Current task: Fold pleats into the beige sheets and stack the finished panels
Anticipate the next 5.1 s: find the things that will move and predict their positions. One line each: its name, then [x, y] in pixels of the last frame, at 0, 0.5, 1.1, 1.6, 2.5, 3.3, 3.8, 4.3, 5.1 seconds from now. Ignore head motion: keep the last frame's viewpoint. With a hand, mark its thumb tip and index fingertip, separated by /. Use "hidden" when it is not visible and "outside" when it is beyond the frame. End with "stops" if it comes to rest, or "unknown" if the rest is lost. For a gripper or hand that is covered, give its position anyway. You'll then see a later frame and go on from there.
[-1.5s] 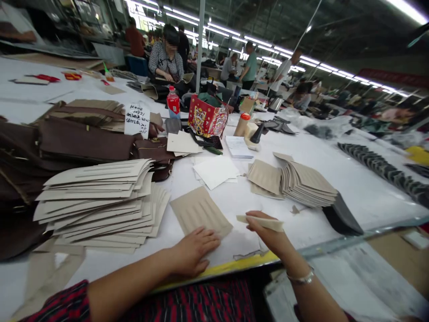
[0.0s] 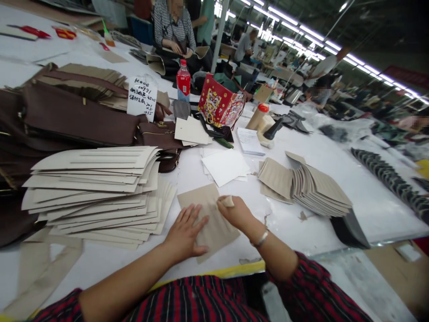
beige pleated panel: [208, 220] [210, 219] [205, 219] [205, 221] [205, 225] [215, 227] [256, 191] [283, 168] [283, 168]
cream creasing tool: [227, 202] [221, 193] [232, 230] [215, 207] [206, 199] [260, 222] hidden hidden [297, 222]
cream ribbed backing panel: [96, 159] [96, 159] [96, 159] [96, 159] [96, 159] [96, 159] [96, 159] [106, 156] [216, 234]
left hand: [205, 250]/[209, 217] [205, 251]/[208, 216] [206, 254]/[202, 212] [201, 253]/[196, 208] [196, 248]/[193, 204] [197, 241]/[199, 219] [178, 246]/[188, 226] [136, 164]/[139, 154] [226, 229]/[226, 221]
right hand: [221, 204]/[221, 211] [215, 202]/[214, 208] [218, 225]/[220, 235] [207, 211]/[206, 217] [197, 208]/[196, 213] [249, 230]/[246, 236] unknown

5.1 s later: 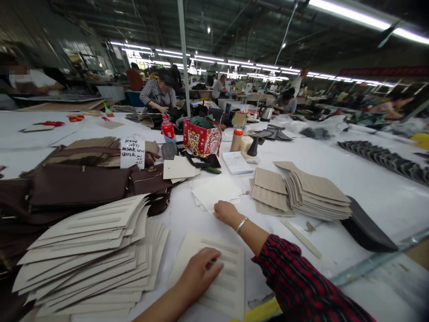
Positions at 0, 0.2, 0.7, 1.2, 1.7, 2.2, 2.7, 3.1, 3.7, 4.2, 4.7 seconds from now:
cream ribbed backing panel: [211, 276] [214, 272] [214, 272] [214, 272] [216, 282] [228, 292] hidden hidden hidden hidden hidden
beige sheet with white back: [216, 191] [216, 192] [224, 210] [218, 226] [230, 218] [233, 236] [213, 254] stops
left hand: [220, 266]/[221, 256] [204, 222]/[206, 219] [211, 223]/[212, 224] [202, 222]/[202, 221] [218, 280]/[220, 250] [211, 258]/[215, 242] [199, 270]/[196, 252] [195, 263]/[192, 253] [196, 261]/[192, 252] [192, 265]/[191, 253] [186, 263]/[187, 254]
right hand: [216, 212]/[217, 211] [215, 215]/[214, 216] [230, 221]/[229, 225] unknown

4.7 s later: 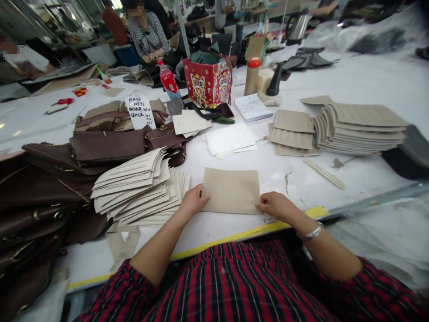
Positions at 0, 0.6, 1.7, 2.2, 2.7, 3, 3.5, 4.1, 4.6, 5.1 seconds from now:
left hand: [208, 197]/[208, 191] [216, 199]/[219, 183] [258, 207]/[257, 203] [257, 208]/[259, 199] [219, 220]/[231, 211] [214, 220]/[224, 211] [227, 209]/[228, 205] [226, 197]/[219, 193] [225, 186]/[226, 182] [225, 182]/[228, 175]
right hand: [258, 204]/[264, 210] [259, 204]/[263, 209] [256, 176]/[257, 178] [254, 174]/[253, 168] [250, 219]/[240, 212] [249, 221]/[238, 212] [241, 210]/[238, 204] [242, 198]/[243, 193] [238, 186]/[236, 182] [239, 180]/[235, 174]

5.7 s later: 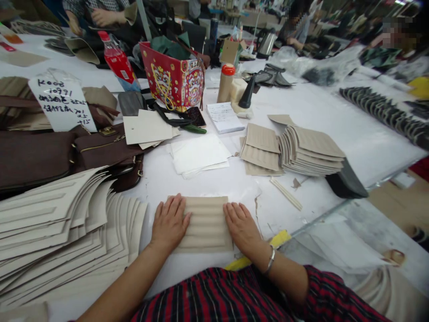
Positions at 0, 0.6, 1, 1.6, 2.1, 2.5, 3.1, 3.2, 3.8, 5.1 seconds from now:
cream creasing tool: [286, 194] [286, 194] [281, 191] [226, 194] [243, 252] [234, 214] [237, 219] [215, 203] [212, 211] [214, 236]
beige sheet with white back: [200, 224] [191, 239] [193, 233] [196, 232] [193, 233] [188, 233] [194, 230] [194, 231] [195, 229] [190, 232]
left hand: [189, 215]/[187, 200] [178, 279]/[184, 260] [219, 237]/[217, 214] [208, 235]/[204, 212] [226, 234]/[221, 214] [198, 266]/[208, 243] [196, 261]/[202, 233] [196, 261]/[203, 233] [195, 260]/[194, 226] [195, 261]/[181, 220]
right hand: [234, 225]/[224, 212] [235, 254]/[226, 241] [285, 197]/[285, 191] [223, 196]/[220, 195] [241, 263]/[238, 259] [228, 221]/[223, 215] [218, 223]/[216, 228] [205, 207]/[203, 209] [199, 216]/[199, 219] [193, 234]/[195, 238]

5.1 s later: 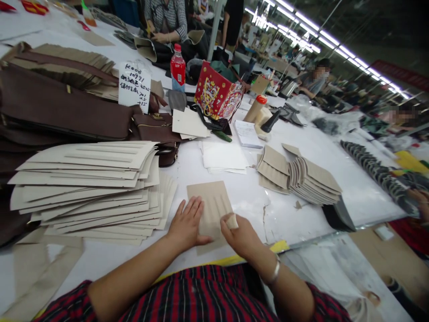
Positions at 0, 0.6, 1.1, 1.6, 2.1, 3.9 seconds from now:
cream creasing tool: [231, 222] [222, 205] [213, 191] [215, 199] hidden [272, 219]
left hand: [211, 239]/[204, 202] [206, 245]/[203, 202] [206, 243]/[197, 199] [199, 240]/[197, 198] [190, 216]/[196, 197] [206, 197]/[203, 180]
right hand: [220, 212]/[218, 217] [215, 206]/[213, 211] [208, 201]/[206, 203] [207, 204]/[207, 207] unknown

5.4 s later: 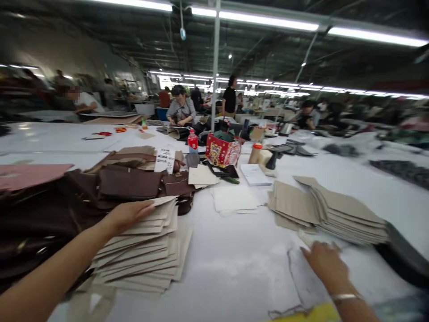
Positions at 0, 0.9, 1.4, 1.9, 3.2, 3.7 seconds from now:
cream ribbed backing panel: [146, 206] [224, 268] stops
beige sheet with white back: [235, 198] [241, 197] [242, 212] [242, 235] [271, 262] [266, 246]
translucent release paper: hidden hidden [259, 200] outside hidden hidden
left hand: [154, 208]/[156, 203] [228, 209]/[226, 209] unknown

